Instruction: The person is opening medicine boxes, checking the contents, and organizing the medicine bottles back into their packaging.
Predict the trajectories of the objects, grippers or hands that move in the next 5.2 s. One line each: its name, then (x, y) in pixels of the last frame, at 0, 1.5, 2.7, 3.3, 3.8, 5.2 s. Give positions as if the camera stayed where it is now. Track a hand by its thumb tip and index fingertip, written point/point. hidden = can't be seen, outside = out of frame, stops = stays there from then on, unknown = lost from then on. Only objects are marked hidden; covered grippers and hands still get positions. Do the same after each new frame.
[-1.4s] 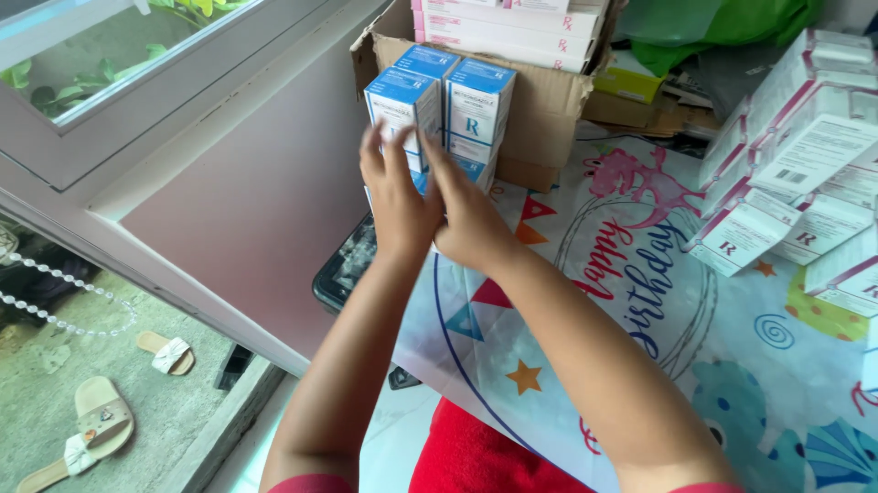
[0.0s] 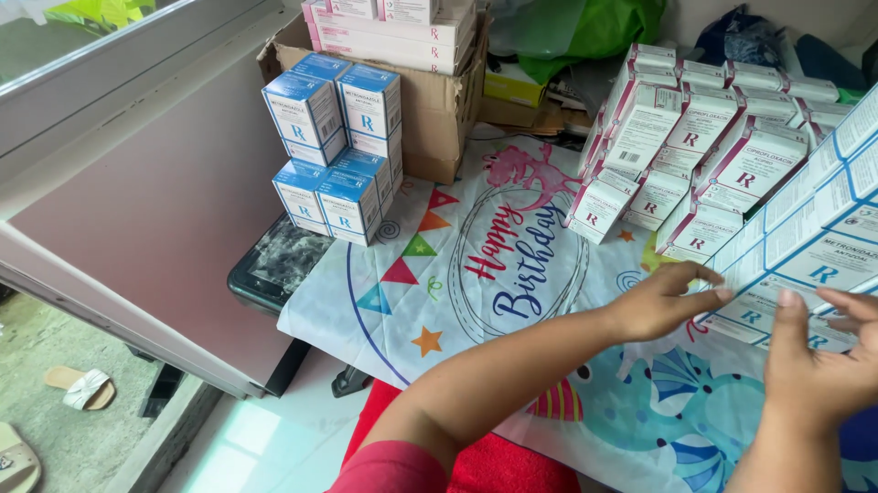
blue and white Metronidazole box: hidden (817, 208) (626, 74) (616, 84) (639, 77) (568, 251)
blue and white Metronidazole box: (859, 153) (751, 166) (547, 65) (546, 63) (551, 87) (551, 87)
stack of blue and white Metronidazole boxes: (803, 281) (714, 276) (551, 177) (551, 173) stops
left hand: (727, 298)/(715, 285) (658, 329)/(620, 255) (521, 195)/(495, 157) (527, 204)/(488, 164) (540, 221)/(485, 172) (544, 266)/(577, 224)
right hand: (788, 319)/(814, 314) (712, 316)/(766, 295) (544, 221)/(590, 178) (562, 181)/(621, 146) (618, 108)/(704, 27) (578, 264)/(601, 229)

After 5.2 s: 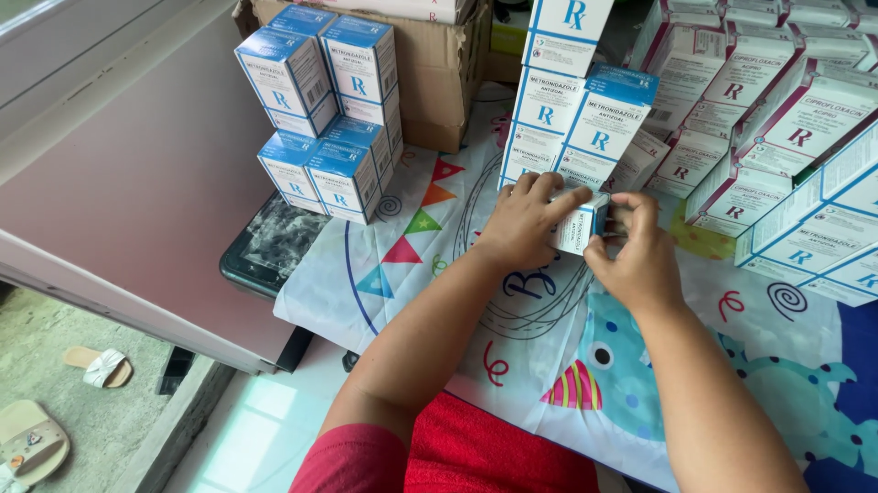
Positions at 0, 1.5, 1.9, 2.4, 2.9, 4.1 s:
folded white paper leaflet: hidden (588, 213) (585, 208) (582, 210) (565, 209) hidden
left hand: (553, 240)/(589, 193) (564, 250)/(575, 185) (564, 250)/(575, 160) (562, 255)/(578, 166) (565, 259)/(562, 161) (572, 250)/(604, 201)
right hand: (590, 237)/(616, 197) (600, 232)/(610, 224) (572, 255)/(593, 198) (571, 252)/(593, 203) (567, 260)/(590, 222) (576, 258)/(588, 224)

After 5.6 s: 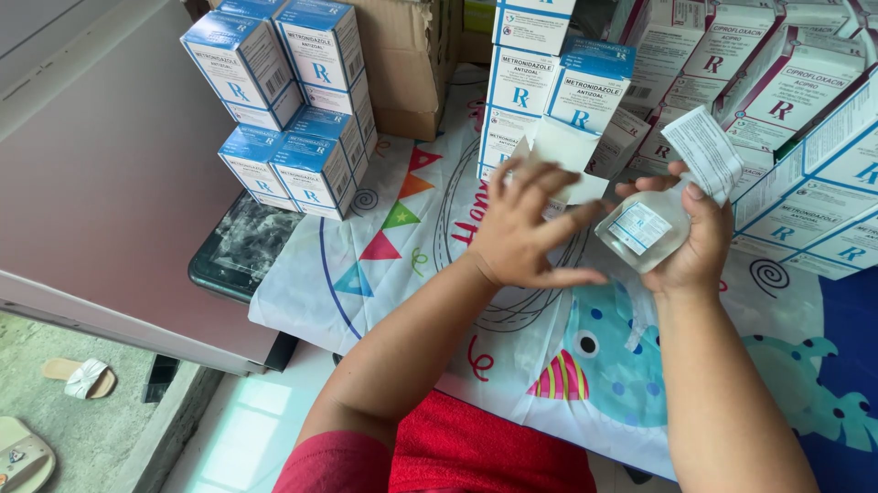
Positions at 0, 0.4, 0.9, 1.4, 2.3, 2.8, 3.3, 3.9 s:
clear medicine bottle: (648, 227) (629, 236) (573, 179) (577, 181) (593, 195) (590, 197) (615, 197) (615, 199)
folded white paper leaflet: (704, 153) (687, 189) (722, 195) (689, 194) (580, 211) (569, 221) (616, 194) (606, 199)
left hand: (604, 281)/(600, 205) (612, 271)/(643, 219) (563, 226)/(566, 172) (552, 233)/(577, 175) (570, 236)/(576, 212) (568, 228)/(584, 222) (575, 235)/(614, 223) (599, 254)/(633, 230)
right hand: (691, 192)/(673, 168) (683, 198)/(653, 156) (730, 183)/(697, 150) (752, 190)/(668, 180) (601, 236)/(626, 171) (579, 245)/(641, 180) (603, 233)/(636, 165) (612, 238)/(631, 161)

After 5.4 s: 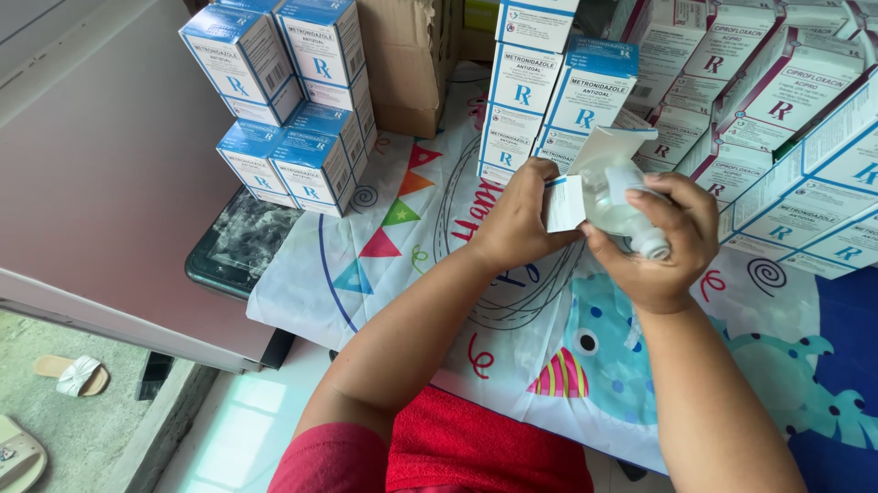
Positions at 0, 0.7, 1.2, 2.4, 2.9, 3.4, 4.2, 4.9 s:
blue and white Metronidazole box: (583, 185) (579, 195) (580, 209) (583, 208) (575, 201) (577, 202) (562, 181) (578, 211)
clear medicine bottle: (621, 212) (607, 256) (620, 238) (598, 212) (580, 204) (581, 208) (579, 203) (577, 199)
folded white paper leaflet: (626, 182) (608, 195) (596, 204) hidden hidden hidden hidden hidden
left hand: (580, 236)/(556, 172) (547, 211)/(539, 183) (564, 223)/(566, 186) (575, 257)/(567, 182) (561, 219)/(546, 175) (571, 226)/(550, 178) (556, 202)/(518, 173) (579, 246)/(553, 174)
right hand: (588, 218)/(638, 195) (565, 244)/(598, 224) (589, 242)/(608, 201) (575, 219)/(610, 191) (583, 227)/(610, 176) (573, 231)/(591, 182) (565, 238)/(568, 215) (641, 183)/(661, 165)

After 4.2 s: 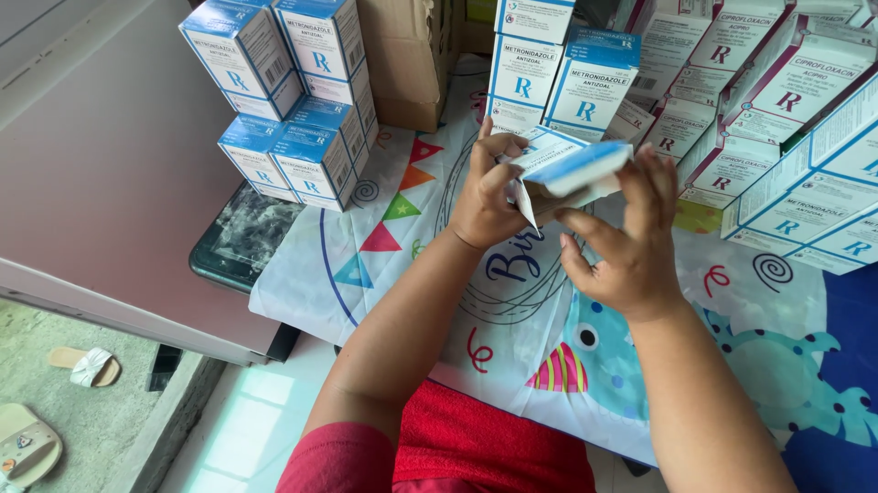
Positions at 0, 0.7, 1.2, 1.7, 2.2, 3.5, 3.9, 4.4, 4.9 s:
blue and white Metronidazole box: (560, 175) (579, 206) (579, 209) (581, 219) (578, 217) (422, 173) (281, 69) (285, 61) (297, 52)
left hand: (555, 196)/(516, 167) (579, 241)/(553, 168) (574, 239)/(577, 185) (567, 216)/(564, 167) (567, 208)/(573, 198) (447, 222)/(424, 150) (345, 130)/(262, 57) (347, 161)/(308, 99) (347, 149)/(314, 92)
right hand: (564, 233)/(567, 210) (642, 176)/(663, 157) (616, 189)/(613, 180) (610, 205)/(591, 195) (607, 209)/(601, 200) (461, 203)/(479, 165) (327, 104)/(331, 55) (340, 115)/(349, 81) (368, 131)/(361, 96)

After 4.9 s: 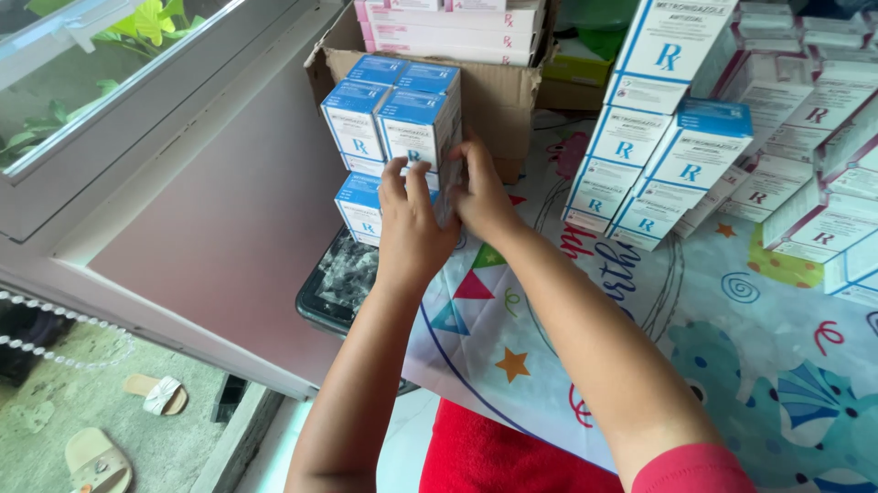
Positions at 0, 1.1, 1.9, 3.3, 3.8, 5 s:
blue and white Metronidazole box: (418, 130) (446, 144) stops
blue and white Metronidazole box: (675, 49) (699, 61) (669, 275) (647, 255) (643, 267) (637, 260)
left hand: (448, 209)/(426, 162) (677, 142)/(611, 54) (629, 303)/(672, 241) (637, 300)/(623, 223) (642, 315)/(635, 219) (637, 304)/(606, 203)
right hand: (456, 190)/(453, 159) (689, 122)/(863, 26) (693, 277)/(708, 241) (717, 249)/(718, 235) (718, 256)/(725, 233) (706, 272)/(672, 273)

